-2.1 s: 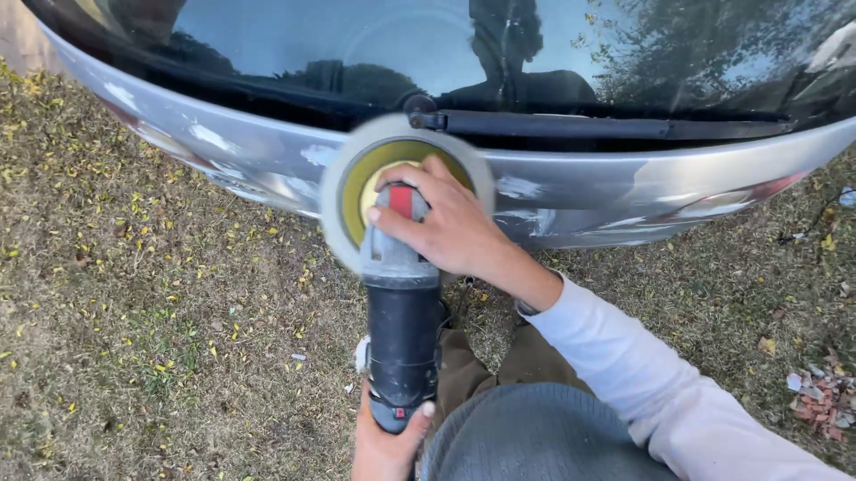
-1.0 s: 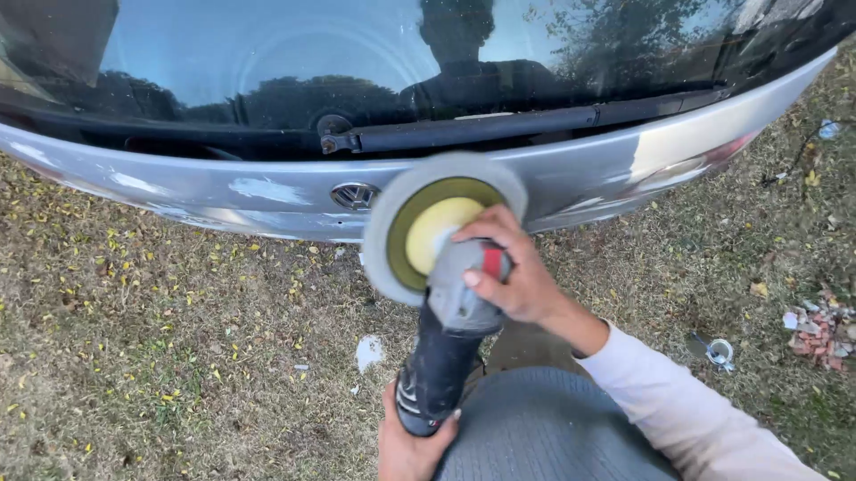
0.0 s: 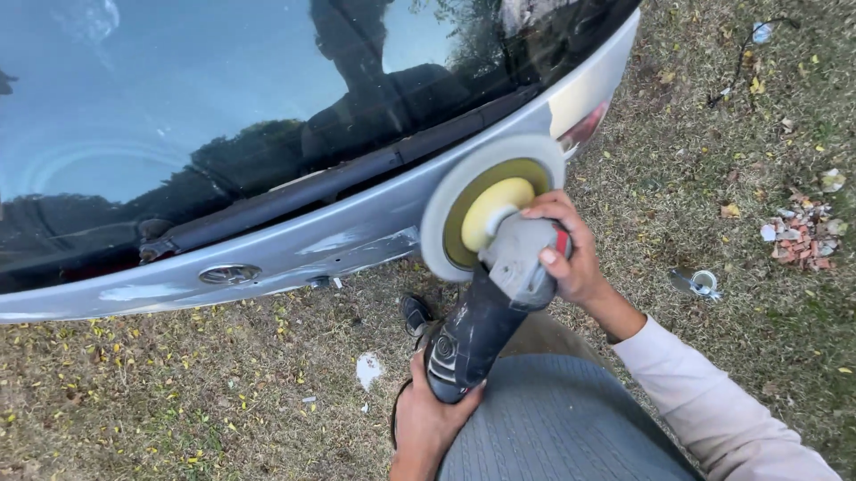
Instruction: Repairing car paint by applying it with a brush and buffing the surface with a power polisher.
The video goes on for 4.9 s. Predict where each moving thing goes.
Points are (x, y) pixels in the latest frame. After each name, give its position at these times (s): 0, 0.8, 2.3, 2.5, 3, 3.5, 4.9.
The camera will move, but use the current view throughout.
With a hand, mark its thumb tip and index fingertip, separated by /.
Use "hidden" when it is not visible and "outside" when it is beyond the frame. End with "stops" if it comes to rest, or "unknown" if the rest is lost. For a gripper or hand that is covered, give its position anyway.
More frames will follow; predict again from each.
black and grey power polisher: (508, 271) (409, 317) (446, 303) (506, 264) (504, 247) (540, 213) (528, 178)
left hand: (480, 389)/(424, 349) (386, 425)/(330, 403) (415, 414)/(358, 392) (461, 375)/(407, 347) (461, 362)/(404, 329) (504, 338)/(457, 304) (524, 313)/(486, 290)
right hand: (538, 256)/(523, 217) (448, 313)/(420, 265) (512, 311)/(478, 259) (567, 257)/(538, 210) (579, 241)/(553, 185) (568, 207)/(589, 171) (527, 149)/(544, 114)

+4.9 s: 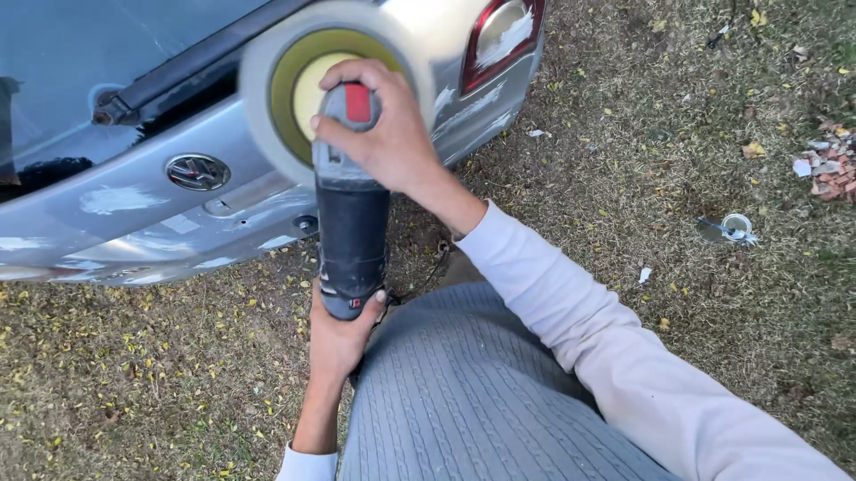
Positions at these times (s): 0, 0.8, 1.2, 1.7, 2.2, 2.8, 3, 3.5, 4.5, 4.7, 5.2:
black and grey power polisher: (349, 160) (354, 190) (291, 216) (425, 160) (452, 156) (306, 231) (329, 209) (445, 164) (307, 247) (334, 232) (453, 169)
left hand: (381, 299)/(352, 278) (379, 319)/(342, 291) (344, 331)/(314, 312) (422, 294)/(383, 263) (436, 290)/(392, 248) (356, 339)/(325, 316) (374, 324)/(342, 302) (445, 297)/(407, 269) (343, 352)/(307, 331) (356, 343)/(319, 319) (431, 298)/(382, 257)
right hand: (321, 130)/(325, 94) (337, 168)/(339, 135) (257, 202)/(254, 168) (420, 132)/(427, 96) (450, 126)/(461, 91) (275, 218)/(271, 185) (301, 192)/(298, 155) (443, 140)/(448, 101) (284, 238)/(284, 203) (314, 224)/(316, 186) (475, 119)/(484, 121)

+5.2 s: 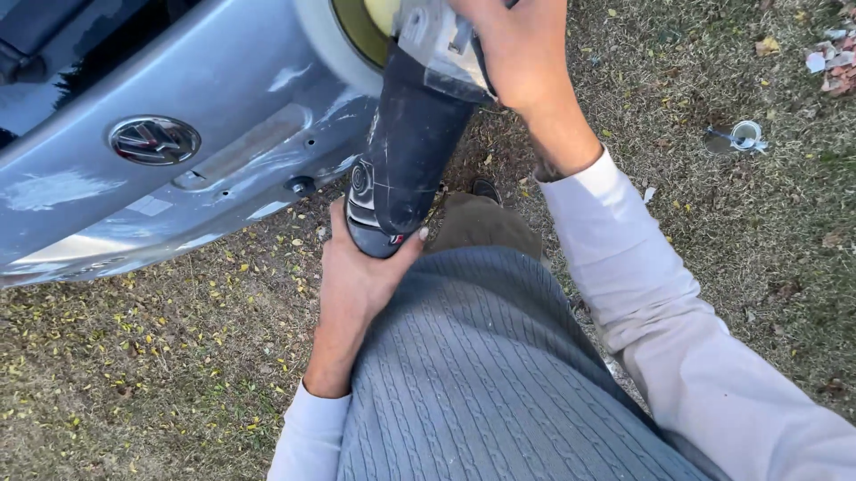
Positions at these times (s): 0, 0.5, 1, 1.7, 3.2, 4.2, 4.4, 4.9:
black and grey power polisher: (431, 73) (268, 197) (332, 133) (355, 153) (398, 198) (560, 163) (602, 154) (475, 234)
left hand: (418, 241)/(356, 199) (341, 324)/(290, 298) (375, 285)/(329, 257) (368, 298)/(316, 266) (355, 307)/(297, 281) (479, 284)/(422, 245) (508, 269)/(458, 231) (462, 331)/(404, 313)
right hand: outside (219, 177)/(214, 121) (306, 100)/(308, 34) (358, 129)/(358, 81) (428, 194)/(422, 157) (611, 152)/(602, 102) (666, 137)/(657, 83) (497, 232)/(485, 182)

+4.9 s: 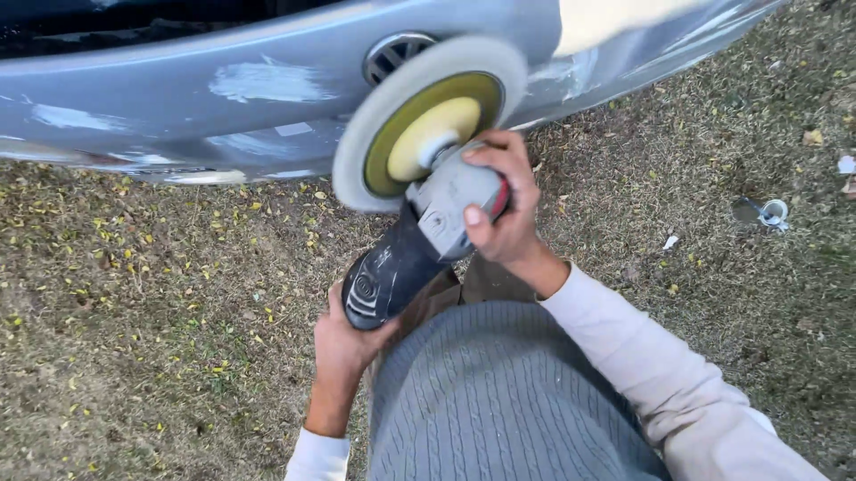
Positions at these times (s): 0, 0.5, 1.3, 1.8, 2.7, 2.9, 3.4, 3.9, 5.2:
black and grey power polisher: (441, 214) (383, 231) (436, 209) (393, 188) (376, 226) (373, 235) (451, 211) (284, 238) (326, 261)
left hand: (405, 311)/(350, 280) (405, 332)/(359, 305) (480, 319)/(439, 285) (455, 338)/(410, 299) (445, 348)/(395, 322) (449, 356)/(407, 335) (477, 342)/(430, 305) (375, 339)/(330, 314) (340, 342)/(294, 315)
right hand: (463, 213)/(463, 157) (380, 225)/(372, 175) (401, 203)/(394, 152) (325, 164)/(316, 88) (336, 214)/(313, 152) (329, 225)/(309, 174) (420, 195)/(407, 124) (220, 240)/(190, 181) (323, 281)/(315, 226)

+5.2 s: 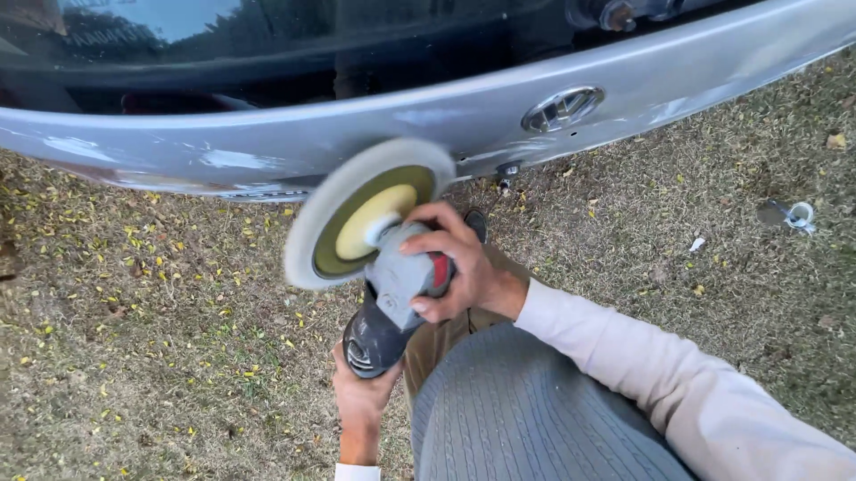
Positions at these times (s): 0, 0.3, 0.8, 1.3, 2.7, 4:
black and grey power polisher: (395, 281) (461, 245) (324, 250) (432, 202) (379, 223) (429, 189)
left hand: (403, 359)/(352, 334) (416, 331)/(370, 291) (332, 336)/(284, 310) (384, 306)/(339, 266) (369, 329)/(330, 292) (439, 303)/(402, 279)
right hand: (415, 307)/(403, 250) (484, 258)/(489, 209) (322, 266)/(314, 211) (449, 209)/(455, 152) (375, 220)/(379, 159) (427, 188)/(444, 134)

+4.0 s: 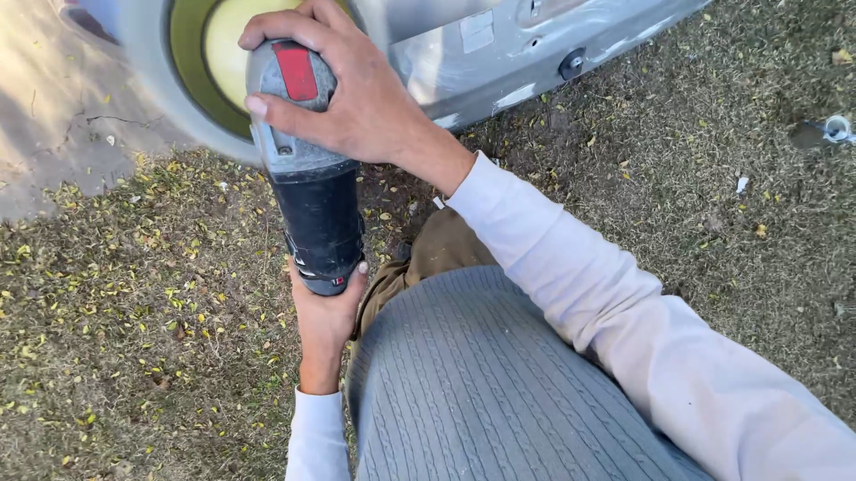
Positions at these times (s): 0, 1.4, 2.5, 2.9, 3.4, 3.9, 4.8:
black and grey power polisher: (302, 134) (411, 56) (659, 84) (544, 129) (366, 178) (459, 165) (442, 181)
left hand: (362, 269)/(325, 248) (410, 217)/(366, 184) (536, 204)/(487, 152) (448, 236)/(410, 188) (337, 283)/(289, 251) (400, 277)/(356, 232) (408, 283)/(365, 239)
right hand: (258, 110)/(253, 46) outside (736, 64)/(742, 12) (584, 118)/(595, 69) (381, 173)/(381, 123) (481, 162)/(487, 110) (439, 176)/(451, 120)

